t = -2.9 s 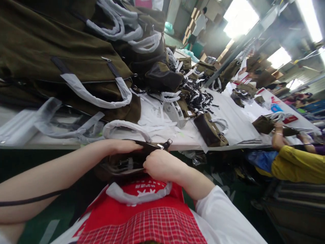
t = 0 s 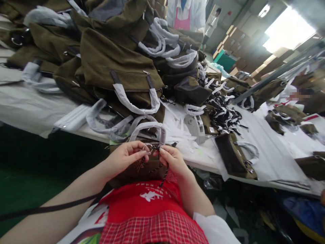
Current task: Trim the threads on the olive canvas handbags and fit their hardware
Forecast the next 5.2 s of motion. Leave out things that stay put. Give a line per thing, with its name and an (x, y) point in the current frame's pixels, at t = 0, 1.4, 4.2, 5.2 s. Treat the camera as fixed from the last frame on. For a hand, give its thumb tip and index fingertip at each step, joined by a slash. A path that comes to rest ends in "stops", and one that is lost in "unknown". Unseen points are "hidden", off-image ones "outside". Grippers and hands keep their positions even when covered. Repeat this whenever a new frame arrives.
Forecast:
olive canvas handbag with wrapped handles: (136, 168) (140, 165) (146, 157) (146, 165)
braided cord charm with metal ring: (155, 155) (167, 178) (155, 155) (168, 164)
left hand: (149, 152)/(148, 153) (159, 162)/(157, 165) (156, 139)/(155, 144) (162, 141)/(158, 144)
right hand: (160, 150)/(154, 156) (165, 165)/(160, 173) unknown

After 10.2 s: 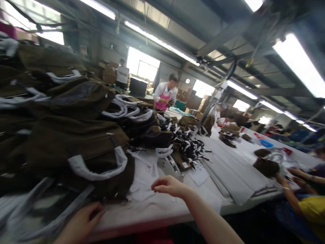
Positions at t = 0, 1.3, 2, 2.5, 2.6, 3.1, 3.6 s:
olive canvas handbag with wrapped handles: (76, 146) outside outside outside outside outside outside
left hand: (106, 213)/(105, 218) outside unknown

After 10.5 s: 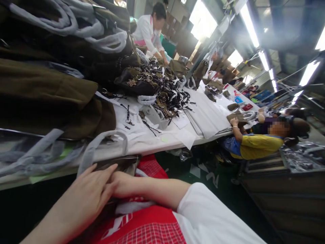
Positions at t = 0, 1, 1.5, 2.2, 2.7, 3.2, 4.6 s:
olive canvas handbag with wrapped handles: (109, 178) (106, 199) (112, 188) (113, 190) (115, 186) (116, 189) (101, 194)
left hand: (115, 187)/(118, 173) (127, 177)/(123, 188) (135, 159)/(132, 166) (135, 161)/(133, 165) (135, 159)/(134, 163) (137, 159)/(135, 165) (110, 165)/(115, 171)

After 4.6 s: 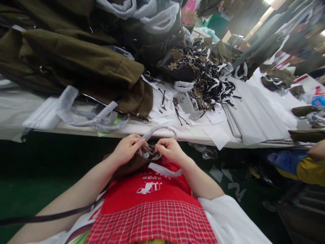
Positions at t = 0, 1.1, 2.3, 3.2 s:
olive canvas handbag with wrapped handles: (137, 159) (138, 158) (141, 149) hidden
left hand: (146, 140)/(147, 145) (142, 143)/(141, 147) (138, 141)/(136, 145) (171, 84)/(167, 82)
right hand: (157, 147)/(156, 152) (145, 146)/(144, 149) (141, 148)/(139, 140) unknown

